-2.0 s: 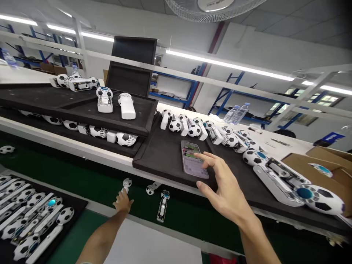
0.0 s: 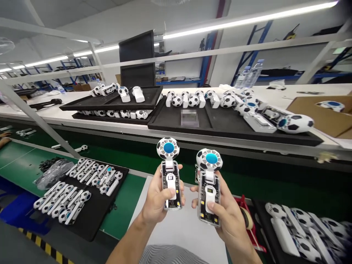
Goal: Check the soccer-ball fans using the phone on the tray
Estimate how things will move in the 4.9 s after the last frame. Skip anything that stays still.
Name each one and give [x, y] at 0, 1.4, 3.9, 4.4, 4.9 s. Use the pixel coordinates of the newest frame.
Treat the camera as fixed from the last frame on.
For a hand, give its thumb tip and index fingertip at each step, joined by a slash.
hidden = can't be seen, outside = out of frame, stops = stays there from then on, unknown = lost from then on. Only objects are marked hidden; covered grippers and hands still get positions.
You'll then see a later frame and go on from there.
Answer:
soccer-ball handheld fan: [170, 175] [183, 183] hidden [166, 187] [172, 164]
soccer-ball handheld fan: [209, 187] [223, 189] hidden [195, 191] [198, 169]
left hand: [177, 188]/[177, 167] [196, 211]/[192, 171] unknown
right hand: [209, 195]/[211, 168] [222, 208]/[222, 166] unknown

